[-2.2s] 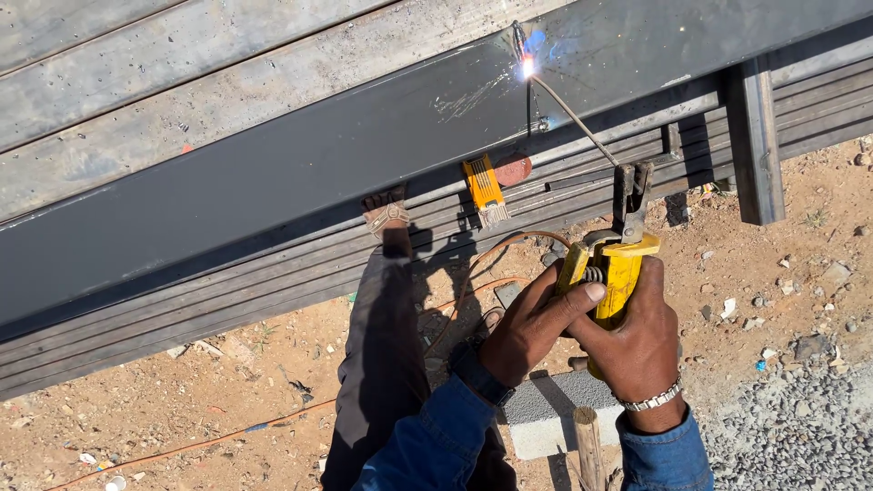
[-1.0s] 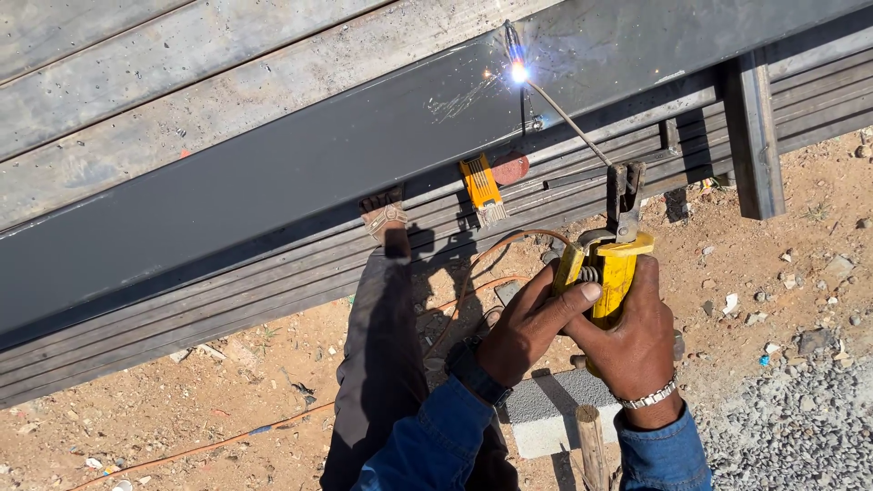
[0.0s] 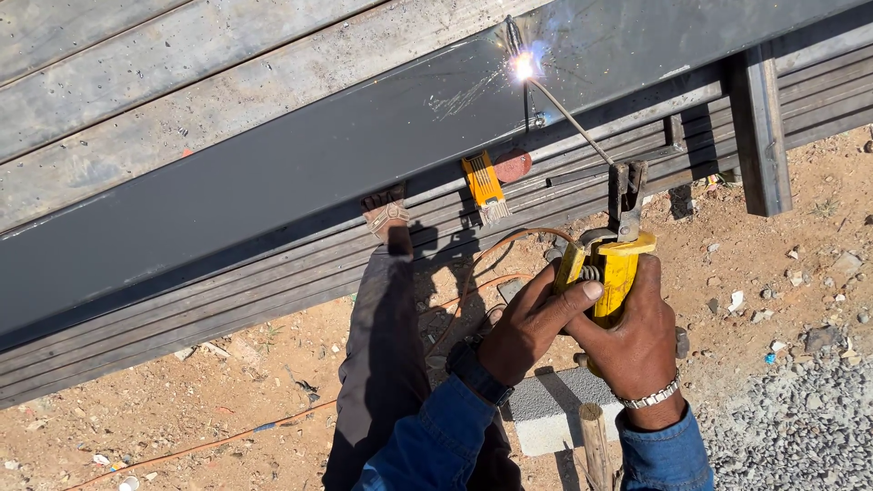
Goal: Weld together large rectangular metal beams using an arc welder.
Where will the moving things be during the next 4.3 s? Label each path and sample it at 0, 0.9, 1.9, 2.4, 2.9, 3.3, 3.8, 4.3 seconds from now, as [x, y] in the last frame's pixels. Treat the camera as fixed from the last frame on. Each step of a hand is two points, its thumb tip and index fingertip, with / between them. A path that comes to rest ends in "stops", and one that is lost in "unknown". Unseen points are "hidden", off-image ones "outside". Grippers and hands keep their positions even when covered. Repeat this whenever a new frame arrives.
left hand: [586, 286]/[604, 269] [585, 290]/[602, 275] [582, 289]/[599, 273] [583, 288]/[599, 274] [582, 296]/[595, 275] [582, 319]/[595, 282] [579, 303]/[596, 274] [579, 291]/[593, 273]

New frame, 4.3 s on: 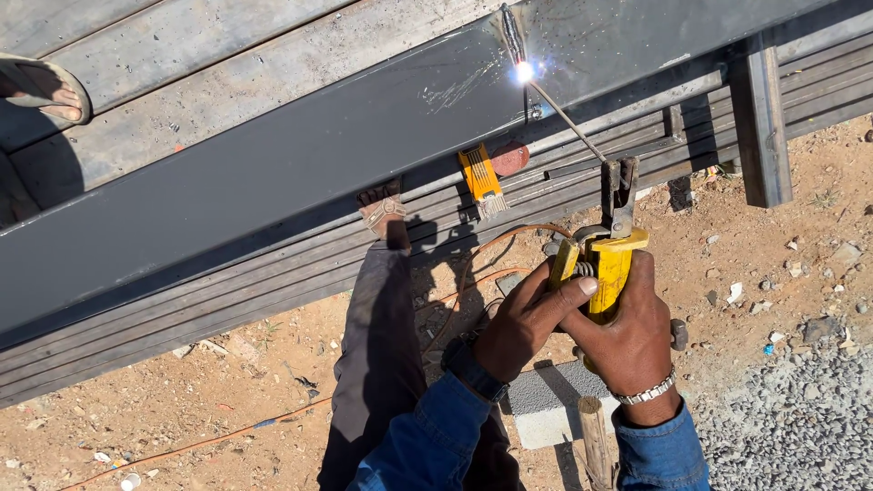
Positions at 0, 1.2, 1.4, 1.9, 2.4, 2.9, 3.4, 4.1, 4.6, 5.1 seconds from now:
left hand: [578, 288]/[592, 269] [579, 310]/[592, 277] [578, 298]/[587, 269] [580, 283]/[595, 264] [580, 298]/[588, 264] [577, 287]/[589, 268] stops

